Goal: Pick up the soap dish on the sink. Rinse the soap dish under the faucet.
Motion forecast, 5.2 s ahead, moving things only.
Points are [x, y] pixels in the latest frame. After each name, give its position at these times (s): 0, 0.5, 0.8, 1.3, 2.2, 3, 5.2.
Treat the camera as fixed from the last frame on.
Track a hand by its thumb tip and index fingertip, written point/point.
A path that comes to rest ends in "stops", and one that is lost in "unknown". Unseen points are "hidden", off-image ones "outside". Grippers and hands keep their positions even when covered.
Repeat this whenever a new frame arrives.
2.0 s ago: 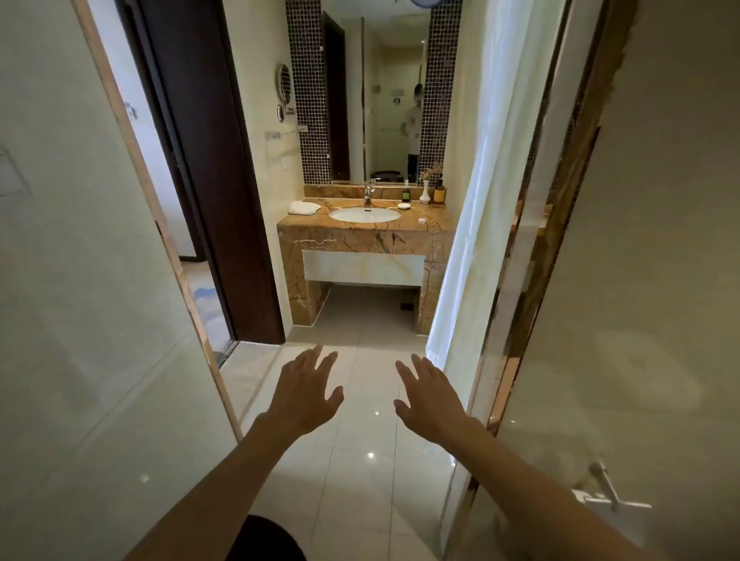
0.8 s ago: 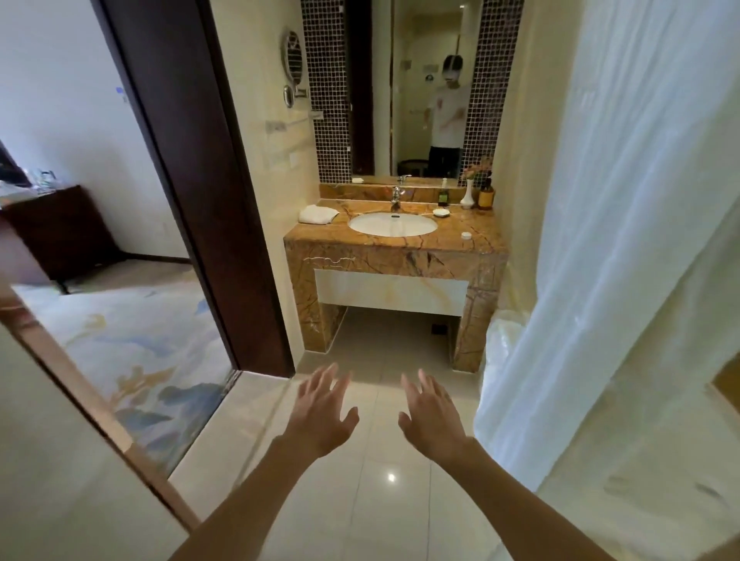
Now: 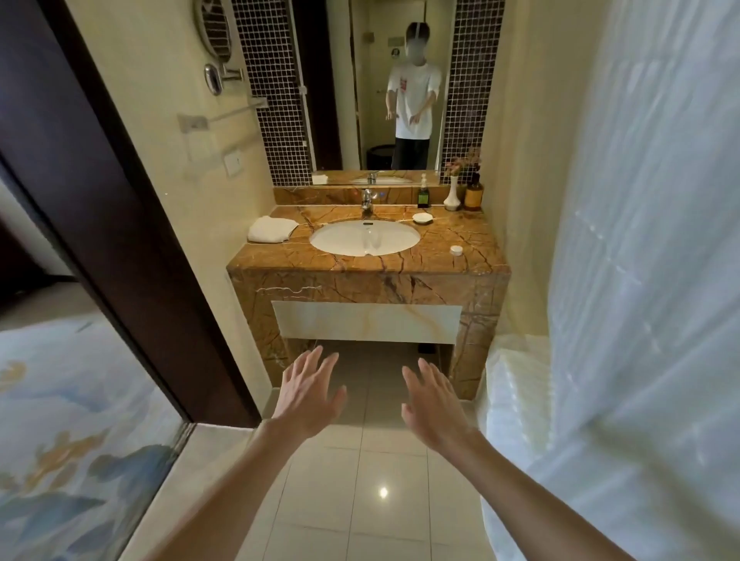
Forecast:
white ceramic soap dish: [422, 217] [422, 217] [422, 217] [422, 217] [422, 217] [423, 217] [377, 230]
left hand: [344, 382]/[334, 348] [353, 298]/[346, 282] [364, 260]/[358, 243] [387, 225]/[384, 214] [400, 205]/[398, 202] [416, 217]/[417, 219] [374, 235]/[372, 231]
right hand: [403, 401]/[406, 363] [385, 315]/[389, 291] [391, 271]/[395, 254] [408, 233]/[410, 219] [411, 205]/[416, 200] [431, 211]/[429, 214] [381, 222]/[381, 219]

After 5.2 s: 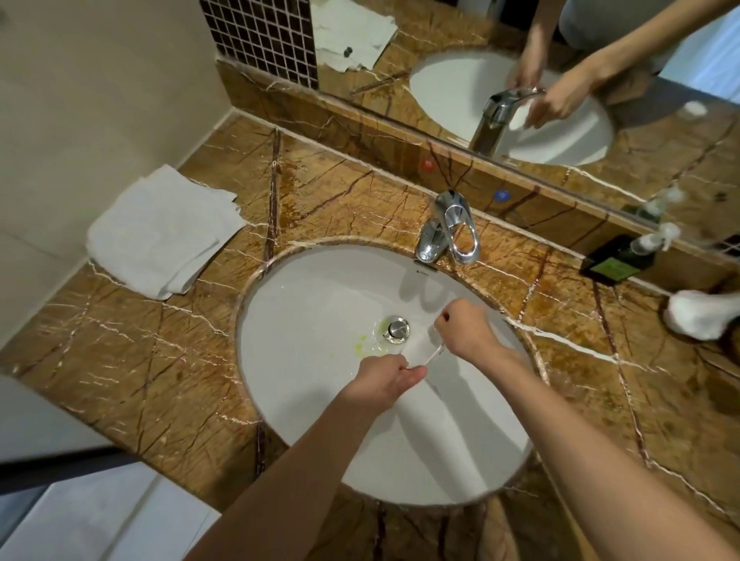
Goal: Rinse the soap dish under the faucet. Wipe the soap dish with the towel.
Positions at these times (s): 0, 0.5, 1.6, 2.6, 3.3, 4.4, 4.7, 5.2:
white ceramic soap dish: [428, 350] [380, 347] [119, 300] [124, 258] [112, 267] [119, 262] [122, 258] [126, 251]
left hand: [410, 371]/[408, 366] [348, 354]/[361, 350] [91, 319]/[96, 308] [109, 272]/[102, 261] [116, 274]/[109, 260] [117, 263]/[117, 253] [118, 265]/[113, 251] [124, 265]/[118, 248]
right hand: [449, 320]/[453, 331] [412, 334]/[404, 340] [150, 262]/[153, 280] [176, 223]/[185, 207] [131, 264]/[109, 245] [156, 260]/[120, 249] [190, 262]/[150, 248] [145, 267]/[124, 232]

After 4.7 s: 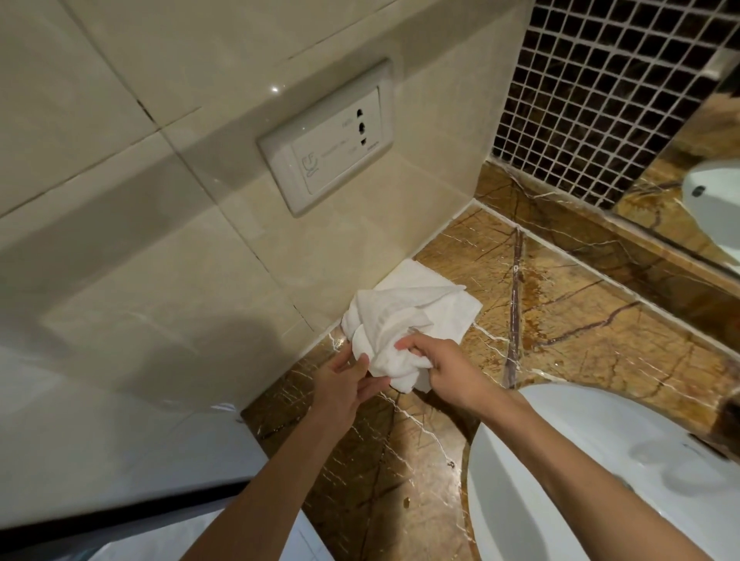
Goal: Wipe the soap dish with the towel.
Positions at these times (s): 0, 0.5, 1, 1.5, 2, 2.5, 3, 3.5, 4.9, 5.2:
white ceramic soap dish: [373, 351] [380, 346] [386, 341] [392, 338] [395, 345] [382, 341] [381, 338] [383, 321] [366, 325] [369, 323]
white folded towel: [409, 320] [410, 314] [418, 317] [423, 315] [414, 315] [417, 310] [416, 315] [416, 312] [412, 318] [415, 321]
left hand: [372, 360]/[370, 345] [377, 361]/[375, 342] [374, 340]/[365, 309] [380, 358]/[384, 334] [388, 344]/[388, 341] [383, 328]/[377, 333] [369, 325]/[374, 326] [386, 324]/[392, 342] [360, 323]/[371, 317] [360, 319]/[365, 312]
right hand: [437, 374]/[399, 347] [395, 369]/[379, 324] [446, 326]/[444, 307] [431, 348]/[441, 330] [433, 337]/[433, 326] [407, 336]/[392, 342] [424, 328]/[415, 336] [406, 337]/[408, 356] [400, 318]/[391, 316] [445, 327]/[440, 316]

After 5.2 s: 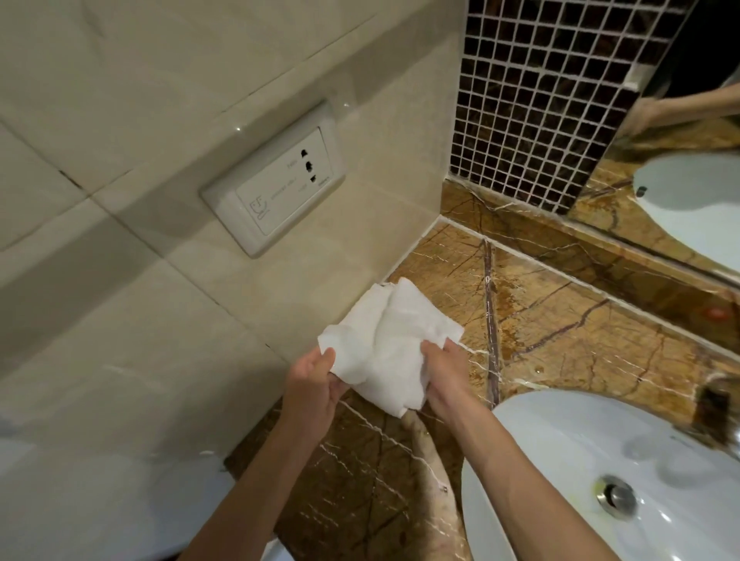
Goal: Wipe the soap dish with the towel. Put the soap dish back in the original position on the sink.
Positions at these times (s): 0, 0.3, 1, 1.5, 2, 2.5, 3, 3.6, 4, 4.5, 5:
white ceramic soap dish: [345, 353] [371, 348] [508, 393] [714, 552] outside outside outside outside outside outside outside
white folded towel: [397, 341] [394, 321] stops
left hand: [335, 349]/[340, 342] [371, 345]/[384, 336] [473, 390]/[461, 376] [651, 523]/[660, 541] outside outside outside outside outside outside outside
right hand: [423, 347]/[416, 336] [413, 323]/[404, 333] [536, 400]/[531, 371] outside/[725, 540] outside outside outside outside outside outside outside

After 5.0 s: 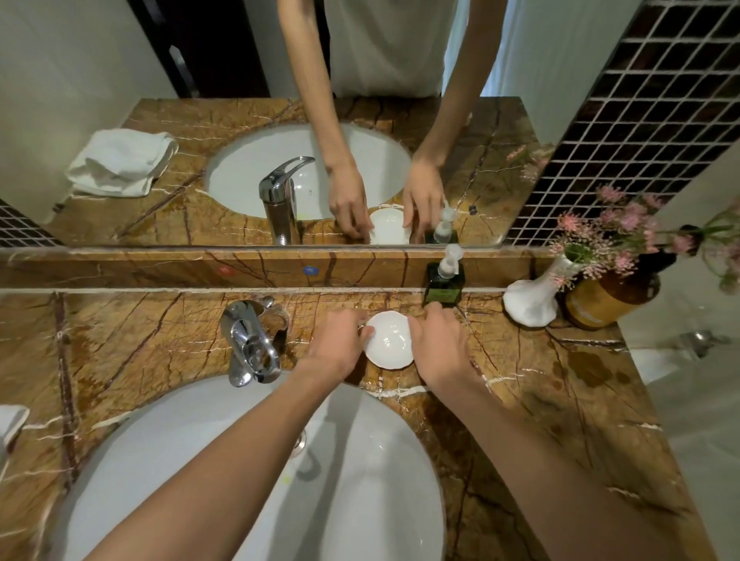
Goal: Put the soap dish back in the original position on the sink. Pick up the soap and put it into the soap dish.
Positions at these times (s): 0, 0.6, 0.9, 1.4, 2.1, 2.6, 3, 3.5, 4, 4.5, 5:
left hand: [371, 324]/[367, 317] [362, 354]/[357, 361] [358, 341]/[359, 349] [358, 338]/[359, 345] [424, 426]/[417, 388] outside outside outside outside outside outside
right hand: [414, 315]/[426, 309] [421, 340]/[418, 355] [421, 342]/[421, 336] [420, 336]/[418, 326] [444, 425]/[443, 403] outside outside outside outside outside outside/[526, 559]

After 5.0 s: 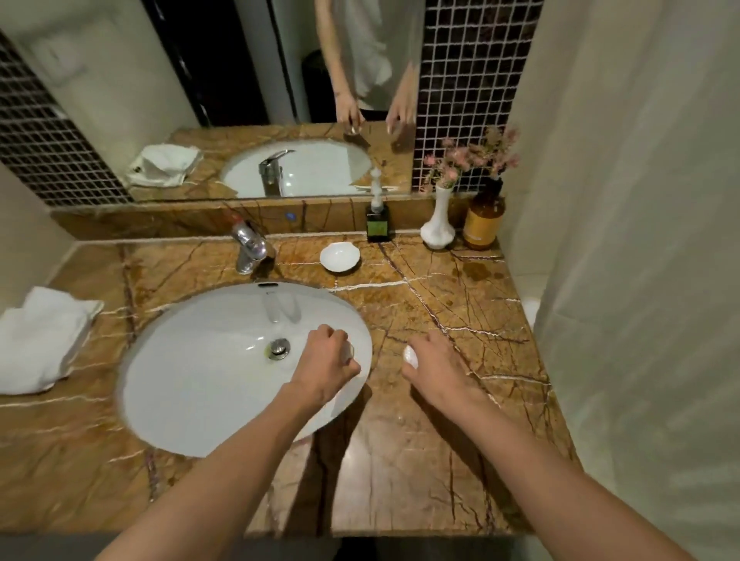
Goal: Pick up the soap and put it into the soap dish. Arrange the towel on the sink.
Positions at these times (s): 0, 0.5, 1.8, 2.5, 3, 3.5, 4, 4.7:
small round white soap: [410, 356] [347, 273] [350, 250] hidden hidden hidden hidden hidden
small round white soap: [348, 352] [303, 293] [345, 248] [341, 252] stops
left hand: [355, 360]/[344, 343] [308, 300]/[301, 295] [348, 251]/[340, 246] [341, 258]/[336, 255] [342, 259]/[335, 257] [335, 264]/[333, 254] [323, 310]/[318, 290] [241, 420]/[224, 387]
right hand: [405, 362]/[407, 345] [345, 278]/[348, 269] [358, 252]/[356, 255] [347, 253]/[346, 262] [349, 255]/[352, 250] [354, 258]/[352, 256] [354, 309]/[352, 287] [292, 416]/[286, 378]

